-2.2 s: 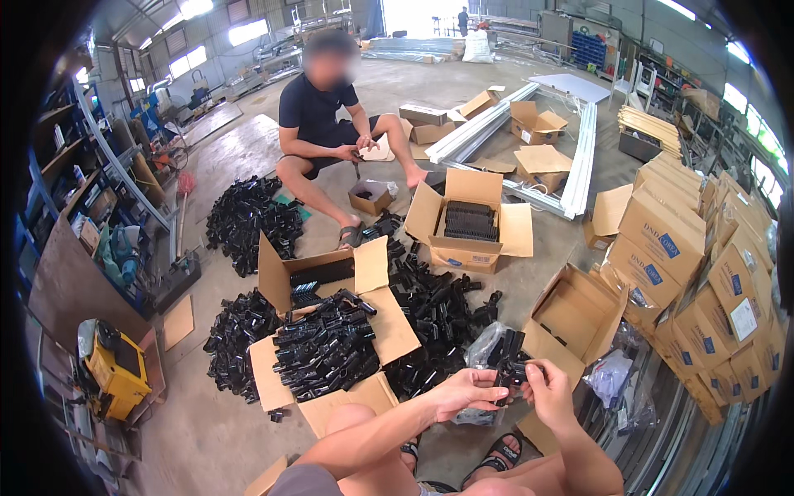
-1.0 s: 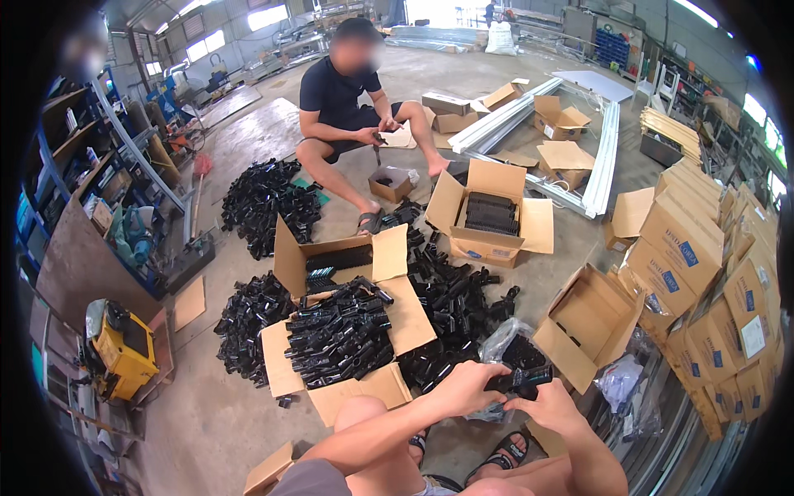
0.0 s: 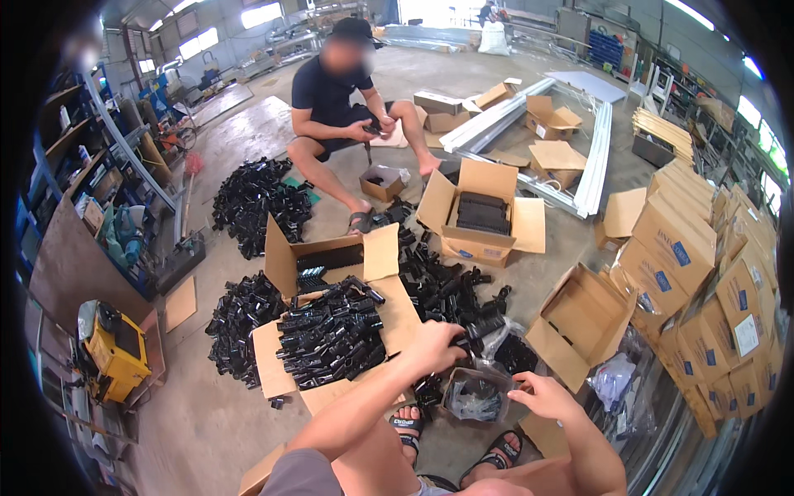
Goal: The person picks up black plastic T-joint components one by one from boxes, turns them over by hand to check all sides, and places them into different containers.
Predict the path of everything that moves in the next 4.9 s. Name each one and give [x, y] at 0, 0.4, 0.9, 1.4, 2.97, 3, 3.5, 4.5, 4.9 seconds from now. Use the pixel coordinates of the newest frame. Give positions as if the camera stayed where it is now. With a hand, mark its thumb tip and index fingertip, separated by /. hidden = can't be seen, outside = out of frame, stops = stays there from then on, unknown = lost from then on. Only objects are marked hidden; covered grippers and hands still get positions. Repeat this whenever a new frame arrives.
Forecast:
black T-joint connector: [475, 335] [466, 320] [489, 335] [496, 341] [497, 359] [497, 359] [504, 355] stops
left hand: [464, 355]/[462, 333] [441, 341]/[438, 321] [466, 351]/[463, 338] [472, 359]/[469, 343] [482, 383]/[484, 355] [482, 383]/[484, 355] [486, 384]/[485, 358] [489, 387]/[489, 361] [483, 371]/[481, 347]
right hand: [512, 392]/[519, 376] [517, 398]/[523, 395] [532, 348]/[538, 340] [524, 363]/[525, 357] [499, 375]/[500, 368] [500, 375]/[500, 367] [501, 375]/[505, 368] [499, 376]/[503, 369] [516, 366]/[520, 357]

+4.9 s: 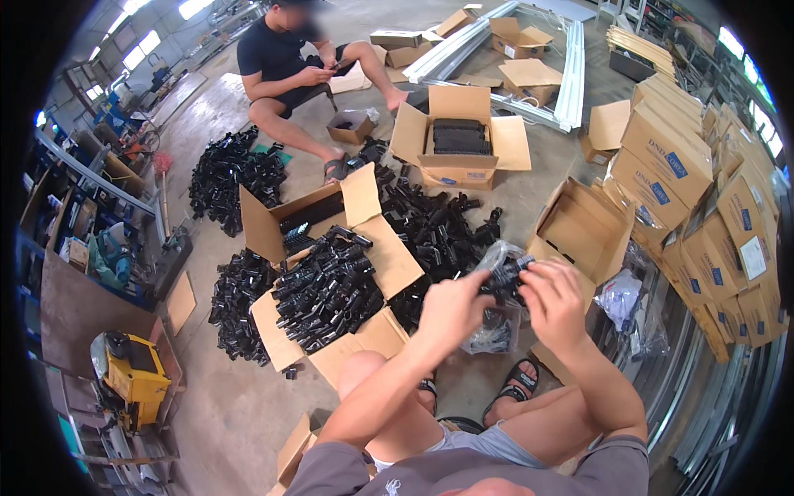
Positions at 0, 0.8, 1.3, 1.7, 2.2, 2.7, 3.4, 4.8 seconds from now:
black T-joint connector: [506, 279] [458, 214] [457, 221] [455, 223] [459, 220] [461, 219] [468, 218] [476, 219]
left hand: [488, 300]/[482, 274] [447, 234]/[474, 232] [448, 237]/[472, 231] [445, 237]/[467, 235] [459, 241]/[473, 234] [461, 243]/[473, 235] [470, 242]/[478, 231] [474, 245]/[474, 229]
right hand: [522, 292]/[526, 281] [479, 328]/[478, 325] [479, 327]/[479, 326] [489, 301]/[490, 296] [481, 237]/[484, 229] [477, 241]/[481, 235] [482, 238]/[486, 234] [485, 241]/[489, 237]

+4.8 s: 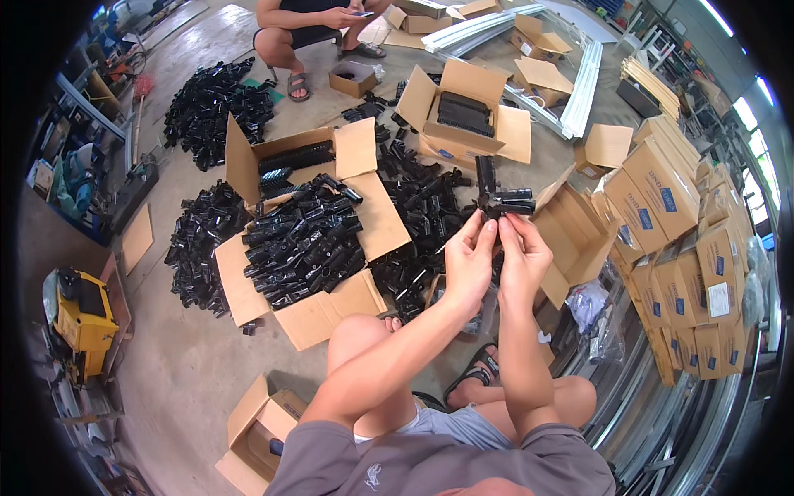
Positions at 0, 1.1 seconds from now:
left hand: [493, 221]/[490, 206] [489, 215]/[505, 210]

